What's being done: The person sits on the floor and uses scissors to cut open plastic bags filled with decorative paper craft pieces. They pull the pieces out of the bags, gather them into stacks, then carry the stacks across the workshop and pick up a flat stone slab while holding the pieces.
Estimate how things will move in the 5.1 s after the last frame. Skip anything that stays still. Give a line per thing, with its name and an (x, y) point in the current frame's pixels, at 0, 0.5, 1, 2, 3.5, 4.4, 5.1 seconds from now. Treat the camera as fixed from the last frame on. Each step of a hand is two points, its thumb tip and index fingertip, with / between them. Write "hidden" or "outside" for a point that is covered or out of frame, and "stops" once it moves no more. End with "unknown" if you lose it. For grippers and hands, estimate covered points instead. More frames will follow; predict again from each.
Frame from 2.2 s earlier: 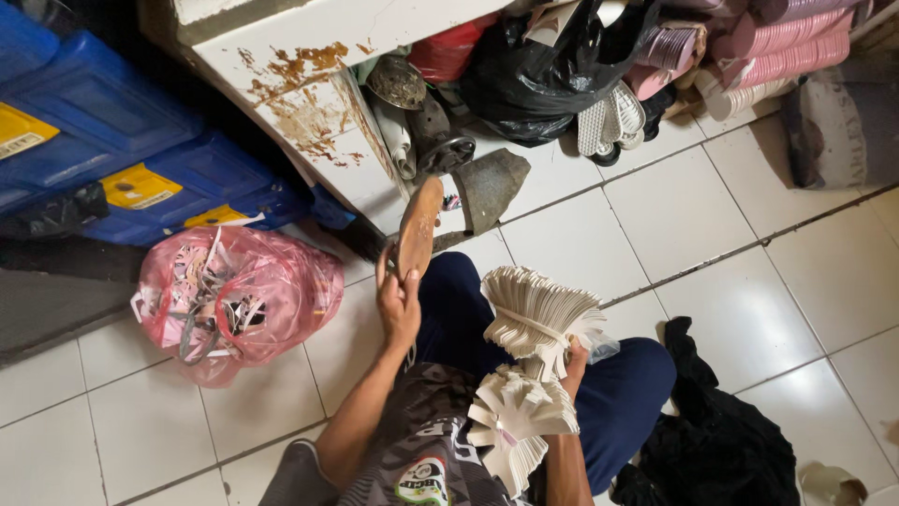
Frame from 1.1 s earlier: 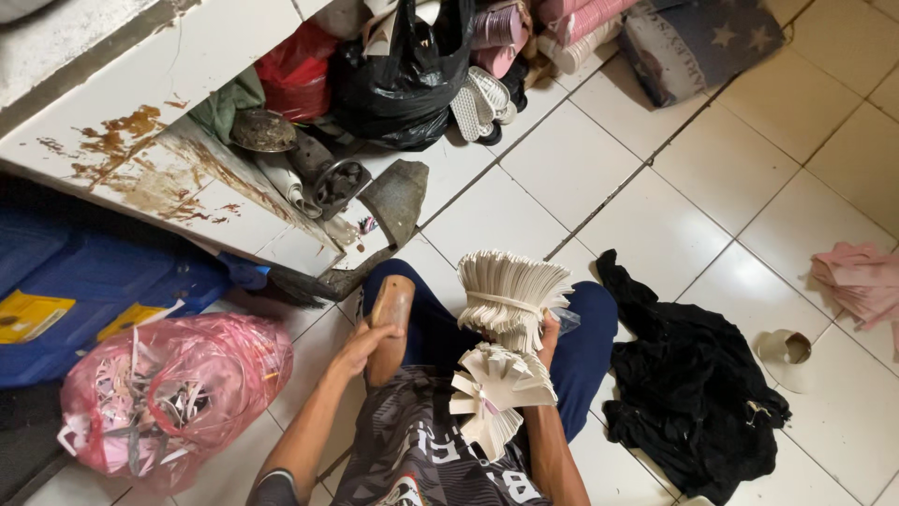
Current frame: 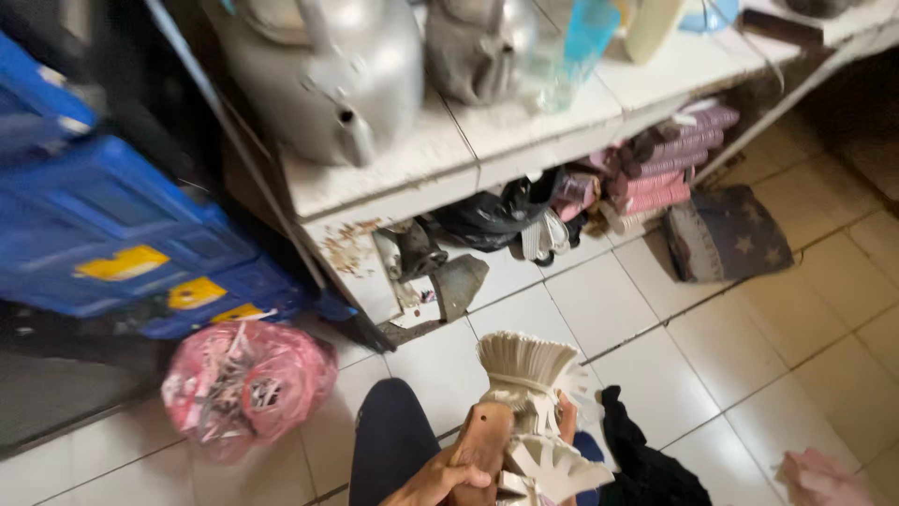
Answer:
brown wooden shoe last: (480, 450) (483, 492) outside outside outside hidden hidden
bundles of cream cut-out pieces: (535, 419) (559, 417) (476, 392) outside outside outside outside
left hand: (478, 476)/(492, 441) outside/(516, 481) outside outside unknown
right hand: (582, 408)/(549, 398) (588, 364)/(542, 365) (494, 360)/(479, 336) outside/(367, 487) outside outside outside

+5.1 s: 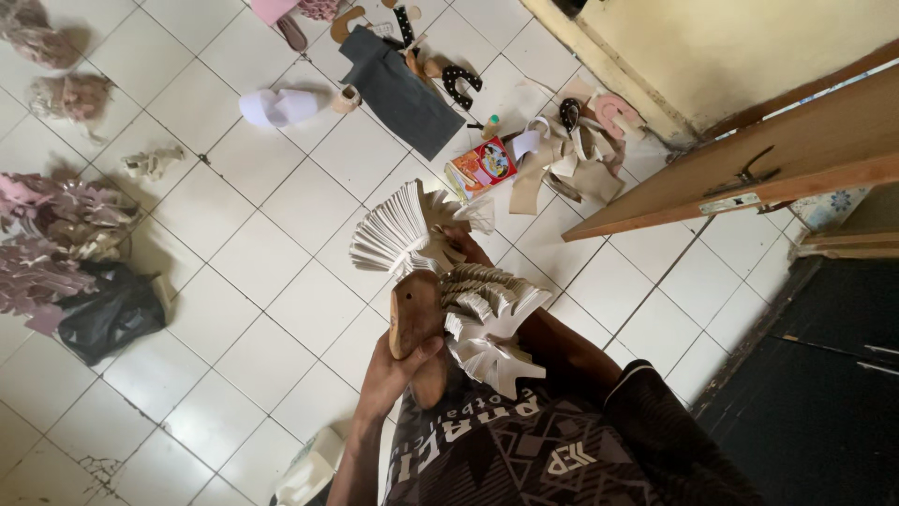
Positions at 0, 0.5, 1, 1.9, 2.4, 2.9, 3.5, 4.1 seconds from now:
brown wooden shoe last: (419, 333) (391, 335) (402, 327) (440, 209) (429, 207) (370, 204) (352, 187) (381, 105)
bundles of cream cut-out pieces: (449, 284) (424, 282) (426, 270) (427, 170) (405, 186) (369, 170) (359, 155) hidden
left hand: (437, 343)/(431, 326) (409, 343)/(406, 330) (420, 329)/(411, 317) (459, 201)/(425, 200) (441, 189)/(417, 204) (392, 196)/(365, 205) (377, 184)/(352, 192) (401, 97)/(385, 112)
right hand: (449, 230)/(433, 230) (420, 232)/(410, 236) (419, 224)/(412, 221) (408, 166)/(388, 153) (369, 173)/(367, 196) (320, 159)/(321, 182) (323, 129)/(323, 153) unknown

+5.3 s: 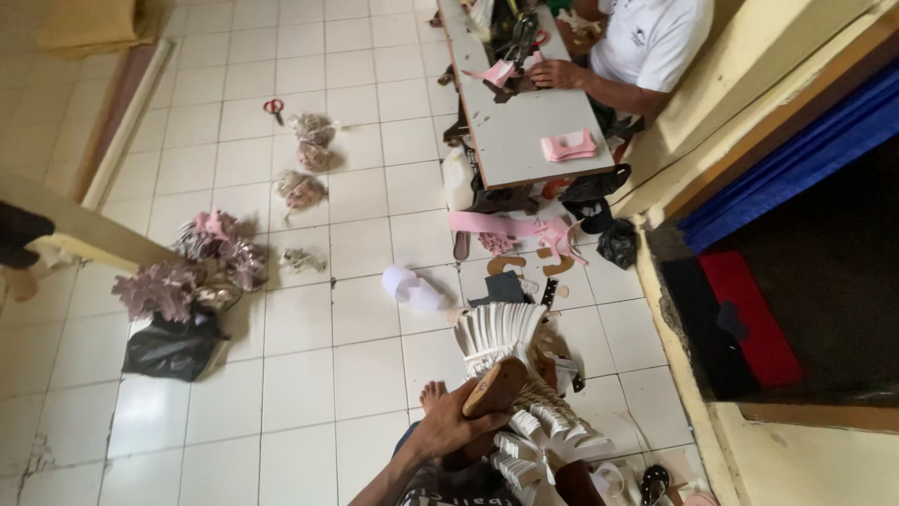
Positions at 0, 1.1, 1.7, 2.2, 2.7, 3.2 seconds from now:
brown wooden shoe last: (490, 401) (427, 290) (395, 278) (301, 355) (221, 452) outside
bundles of cream cut-out pieces: hidden hidden hidden hidden (233, 417) outside
left hand: (500, 419)/(492, 386) (440, 294)/(428, 276) (412, 275)/(390, 275) (318, 349)/(305, 349) (234, 439)/(219, 450) outside

